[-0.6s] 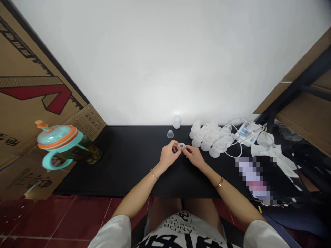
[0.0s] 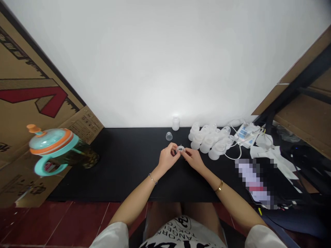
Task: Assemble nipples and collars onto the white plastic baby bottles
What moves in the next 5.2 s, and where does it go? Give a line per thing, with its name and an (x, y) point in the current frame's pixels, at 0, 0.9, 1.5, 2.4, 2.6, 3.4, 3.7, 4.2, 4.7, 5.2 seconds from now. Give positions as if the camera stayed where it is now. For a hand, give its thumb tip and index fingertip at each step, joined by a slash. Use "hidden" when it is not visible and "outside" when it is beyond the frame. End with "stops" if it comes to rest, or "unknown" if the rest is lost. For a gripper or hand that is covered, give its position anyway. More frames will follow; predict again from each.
right hand: (181, 151)/(184, 157) (181, 152)/(185, 159) (182, 152)/(185, 159) (182, 151)/(185, 159) (182, 151)/(185, 159) (182, 151)/(187, 159) (182, 151)/(187, 159) (181, 151)/(184, 158) (179, 153)/(181, 157) (179, 152)/(178, 151)

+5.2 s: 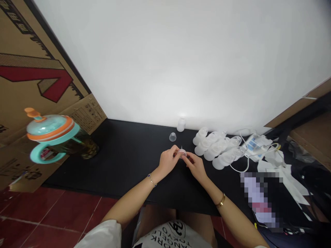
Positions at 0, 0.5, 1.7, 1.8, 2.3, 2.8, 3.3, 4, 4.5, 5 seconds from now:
clear nipple with collar: (182, 152) (183, 153) (186, 149) (185, 148) (187, 151) (186, 153) (185, 154) (189, 152) (189, 151) (199, 148)
white plastic baby bottle: (181, 125) (181, 125) (181, 125) (181, 125) (181, 125) (182, 124) (180, 122) (177, 144) (178, 145) (184, 153)
left hand: (182, 151)/(179, 154) (181, 152)/(180, 155) (185, 154)/(186, 147) (184, 153)/(186, 147) (177, 149)/(181, 142) (182, 128)/(177, 122) (182, 125)/(177, 121) (173, 141)/(176, 141) (178, 144)/(178, 140) (186, 157)/(182, 148)
right hand: (183, 156)/(181, 155) (185, 154)/(183, 157) (188, 152)/(184, 154) (187, 152)/(183, 151) (186, 154)/(187, 148) (187, 155)/(186, 151) (187, 154)/(184, 149) (194, 149)/(187, 148) (192, 151)/(188, 146) (202, 150)/(198, 143)

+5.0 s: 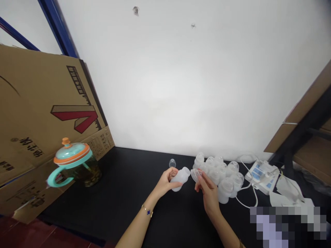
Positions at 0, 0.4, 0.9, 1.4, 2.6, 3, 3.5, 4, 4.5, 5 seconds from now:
white plastic baby bottle: (180, 179) (183, 184) (184, 186) (182, 185) (182, 184) (182, 184) (182, 183) (182, 186) (183, 188) (184, 193)
left hand: (183, 184)/(179, 175) (185, 189)/(181, 180) (186, 188)/(182, 183) (182, 182)/(186, 181) (180, 181)/(187, 179) (180, 181)/(187, 179) (181, 181)/(186, 177) (178, 177)/(188, 187) (183, 184)/(189, 183) (186, 193)/(191, 191)
right hand: (198, 176)/(196, 169) (194, 176)/(192, 170) (196, 175)/(191, 170) (192, 180)/(192, 169) (194, 180)/(191, 170) (194, 179)/(192, 171) (194, 180)/(192, 168) (196, 178)/(194, 167) (195, 178)/(195, 168) (193, 179)/(192, 170)

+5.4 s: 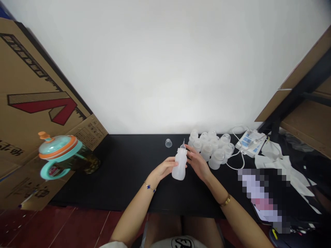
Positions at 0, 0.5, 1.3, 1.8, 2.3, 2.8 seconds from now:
left hand: (179, 164)/(185, 162) (181, 164)/(186, 161) (185, 167)/(187, 161) (181, 166)/(185, 158) (183, 168)/(186, 162) (186, 170)/(187, 160)
right hand: (190, 152)/(184, 145) (188, 153)/(184, 147) (186, 154)/(183, 149) (187, 153)/(181, 150) stops

